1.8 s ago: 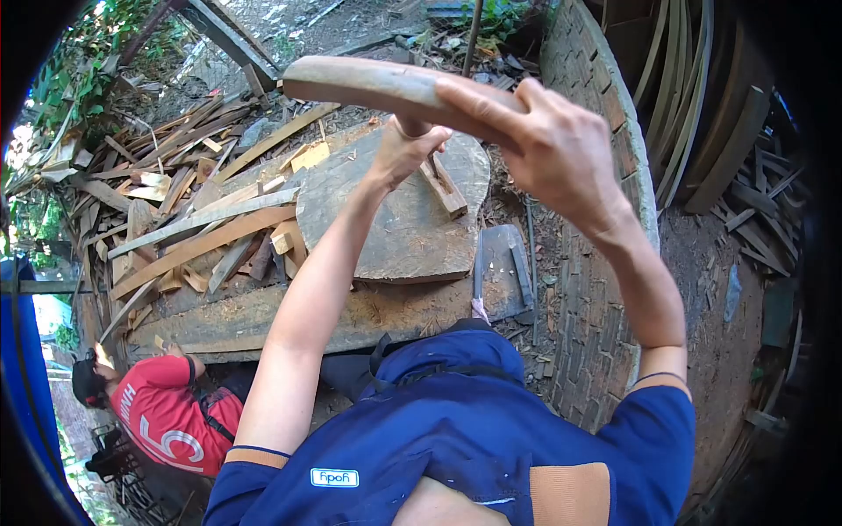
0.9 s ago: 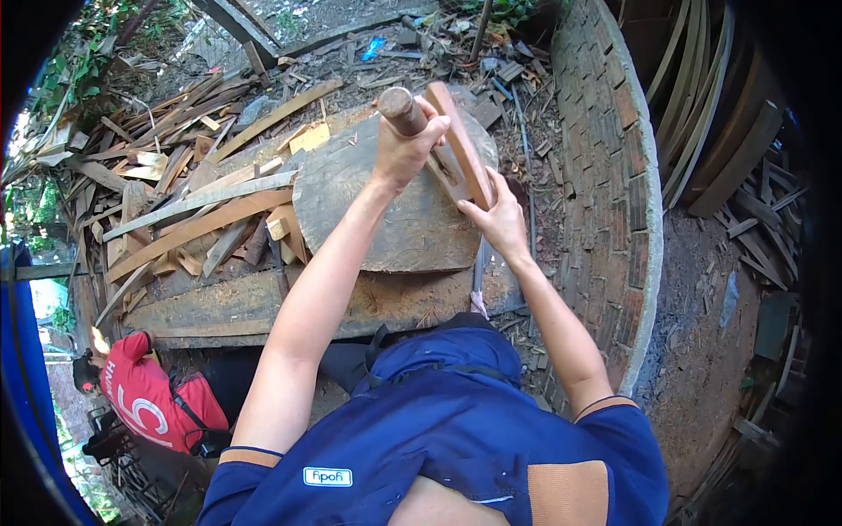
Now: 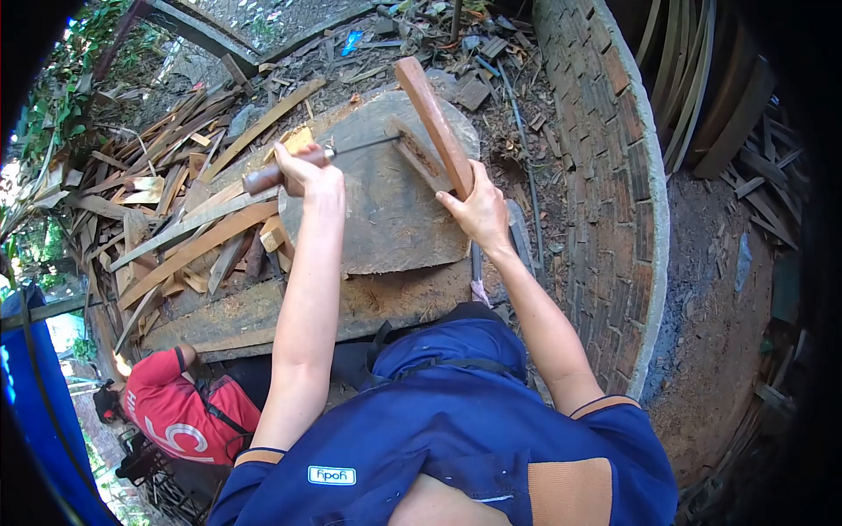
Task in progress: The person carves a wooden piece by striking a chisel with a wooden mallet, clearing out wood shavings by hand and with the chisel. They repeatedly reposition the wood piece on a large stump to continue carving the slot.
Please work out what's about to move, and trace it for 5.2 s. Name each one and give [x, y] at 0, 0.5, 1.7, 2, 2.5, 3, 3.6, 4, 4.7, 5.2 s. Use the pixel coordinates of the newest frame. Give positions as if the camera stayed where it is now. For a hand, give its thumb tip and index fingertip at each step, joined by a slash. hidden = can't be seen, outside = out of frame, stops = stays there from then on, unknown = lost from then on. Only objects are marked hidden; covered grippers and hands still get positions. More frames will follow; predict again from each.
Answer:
curved wooden mallet stick: [435, 125] [435, 124] [343, 111] [431, 103] [419, 118] [416, 122] [411, 126] [414, 126] [420, 132] [539, 16]
wooden-handled chisel: [324, 155] [361, 115] [368, 124] [370, 126] [339, 173] [344, 125] [348, 114] [359, 98] [371, 86] [422, 88]
left hand: [275, 145]/[291, 153] [383, 89]/[375, 100] [392, 100]/[389, 87] [398, 102]/[390, 111] [295, 172]/[314, 169] [343, 91]/[332, 97] [297, 72]/[316, 74] [324, 50]/[352, 73] [373, 41]/[382, 64] [448, 72]/[440, 72]
right hand: [441, 195]/[469, 163] [442, 196]/[468, 164] [447, 149]/[396, 88] [443, 172]/[469, 128] [435, 190]/[460, 148] [437, 191]/[460, 151] [441, 192]/[456, 150] [442, 193]/[456, 151] [439, 192]/[455, 146] [515, 48]/outside

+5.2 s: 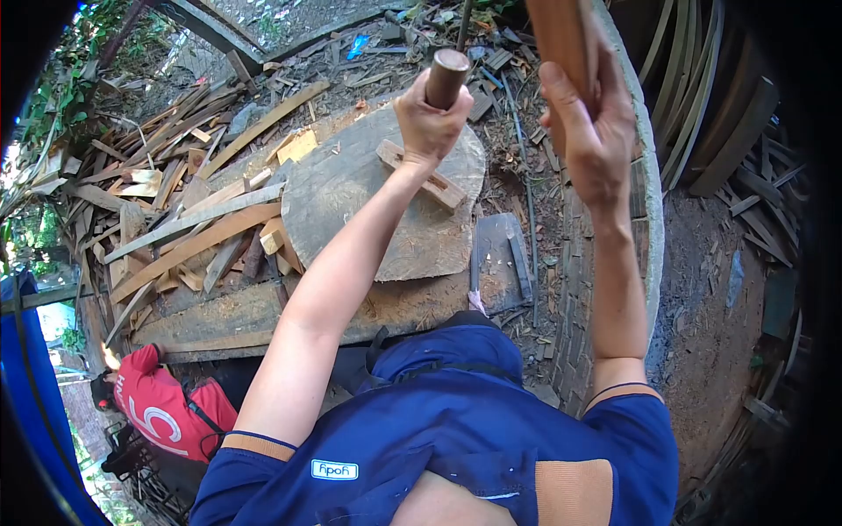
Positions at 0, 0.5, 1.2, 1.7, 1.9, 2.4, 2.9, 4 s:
curved wooden mallet stick: [563, 46] [478, 57] [444, 131] [447, 129] [442, 130] [440, 130] [436, 130] [356, 69]
wooden-handled chisel: [437, 103] [439, 105] [355, 121] [339, 155] [344, 174] [342, 124] [354, 125] [379, 137]
slotted wooden block: [422, 176] [422, 176] [419, 173] [417, 174] [418, 171] [417, 168] [416, 168] [409, 223]
left hand: [464, 89]/[456, 88] [464, 97]/[453, 93] [342, 77]/[338, 87] [296, 128]/[308, 137] [289, 164]/[315, 164] [325, 89]/[297, 91] [364, 97]/[353, 101] [404, 122]/[398, 126]
right hand: [539, 77]/[565, 26] [533, 137]/[531, 68] [446, 204]/[478, 158] [446, 201]/[475, 164] [444, 200]/[475, 165] [445, 200]/[471, 166] [444, 200]/[470, 165] [472, 152]/[432, 83]

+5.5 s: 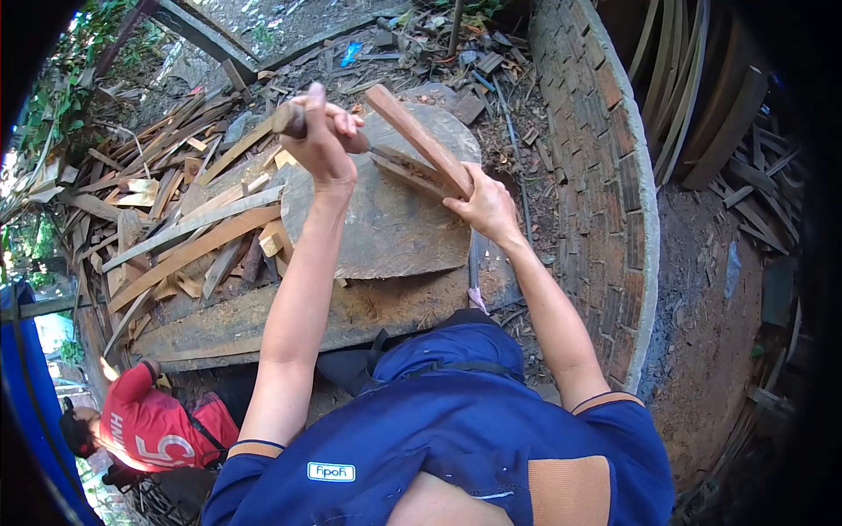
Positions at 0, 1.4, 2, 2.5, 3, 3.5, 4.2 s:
curved wooden mallet stick: [418, 138] [334, 100] [451, 110] [425, 134] stops
wooden-handled chisel: [342, 137] [355, 135] [356, 151] [334, 183] [332, 160] [369, 132] [380, 129]
left hand: [317, 87]/[322, 109] [380, 107]/[374, 111] [379, 118]/[366, 126] [289, 175]/[289, 181] [284, 126]/[284, 139] [382, 93]/[371, 102] [401, 94]/[392, 104]
right hand: [448, 203]/[463, 167] [467, 119]/[392, 71] [461, 188]/[480, 151] [447, 203]/[469, 178] stops

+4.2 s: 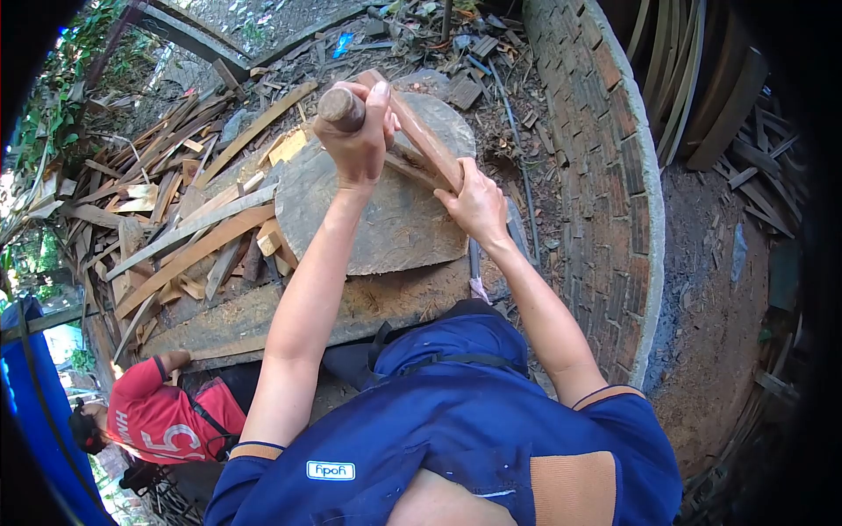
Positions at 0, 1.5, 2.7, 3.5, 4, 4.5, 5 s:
curved wooden mallet stick: [414, 130] [428, 131] [407, 125] [420, 72] [424, 45] [419, 127] [417, 115]
wooden-handled chisel: [360, 125] [363, 128] [334, 133] [358, 138] [373, 125] [360, 126] [337, 171]
left hand: [381, 87]/[372, 98] [385, 97]/[378, 106] [325, 89]/[322, 106] [371, 98]/[364, 107] [394, 103]/[387, 107] [381, 93]/[372, 101] [286, 167]/[291, 174]
right hand: [440, 193]/[461, 170] [449, 190]/[469, 158] [442, 189]/[459, 165] [459, 152]/[464, 122] [500, 113]/[491, 37] [437, 183]/[455, 152] [439, 181]/[463, 160]

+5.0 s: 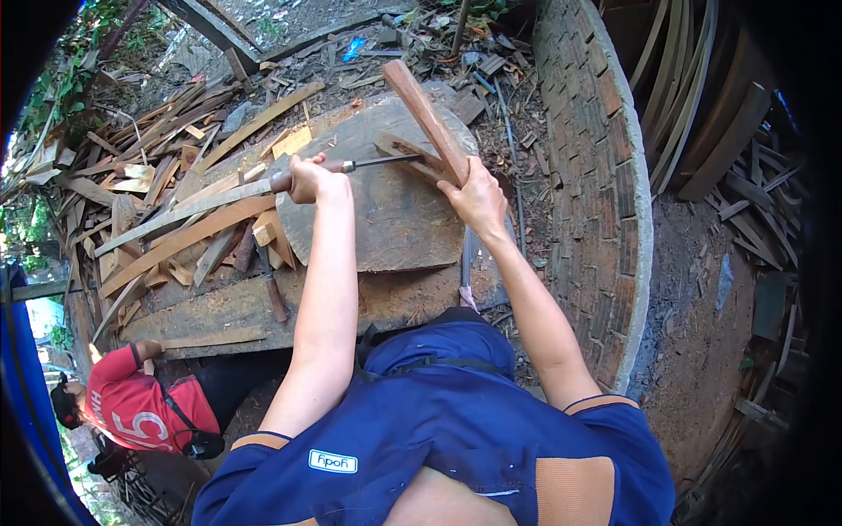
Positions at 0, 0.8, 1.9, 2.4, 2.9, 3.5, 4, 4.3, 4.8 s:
curved wooden mallet stick: [428, 121] [417, 129] [423, 132] [452, 114] [438, 34] [491, 41] [432, 122] stops
wooden-handled chisel: [343, 167] [355, 113] [391, 93] [411, 96] [418, 98] [416, 99] [353, 119] [342, 140] [335, 125]
left hand: [295, 157]/[298, 165] [309, 57]/[321, 68] [360, 32]/[394, 63] [442, 51]/[435, 77] [453, 74]/[438, 81] [452, 75]/[442, 84] [325, 74]/[322, 84] [299, 106]/[302, 116] [294, 82]/[297, 99]
right hand: [442, 186]/[467, 168] [445, 186]/[462, 162] [444, 187]/[460, 164] [468, 161]/[472, 148] [513, 109]/[497, 35] [503, 122]/[518, 70] [446, 186]/[471, 161] stops

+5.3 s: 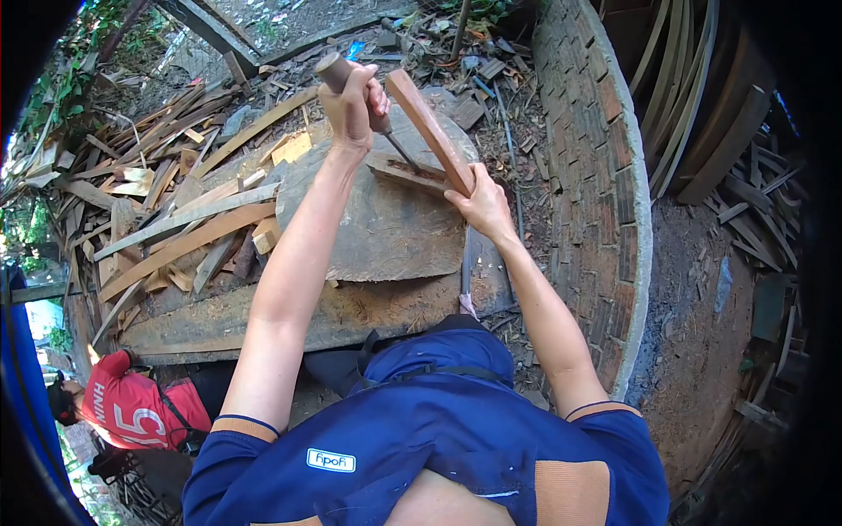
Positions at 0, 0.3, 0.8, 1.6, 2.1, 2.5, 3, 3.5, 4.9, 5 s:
curved wooden mallet stick: [430, 131] [431, 129] [452, 120] [460, 54] [443, 134] [444, 131] [438, 137] [407, 193] [396, 236] [396, 236]
wooden-handled chisel: [374, 116] [378, 113] [403, 109] [401, 116] [355, 121] [340, 154] [378, 140] [296, 150] [320, 172] [325, 171]
slotted wooden block: [409, 175] [410, 174] [418, 179] [418, 179] [408, 174] [407, 174] [417, 173] [416, 167] [430, 167] [432, 168]
left hand: [372, 66]/[366, 80] [386, 67]/[379, 79] [432, 76]/[424, 80] [431, 87]/[422, 93] [340, 75]/[337, 82] [297, 124]/[300, 133] [352, 93]/[354, 108] [324, 122]/[317, 130] [370, 176]/[356, 128] [369, 189]/[358, 123]
right hand: [448, 194]/[466, 170] [447, 194]/[468, 172] [472, 174]/[478, 161] [490, 136]/[498, 79] [449, 198]/[470, 172] [450, 198]/[470, 173] [459, 202]/[470, 174] [462, 242]/[461, 201] [465, 213]/[492, 180] [468, 215]/[497, 181]

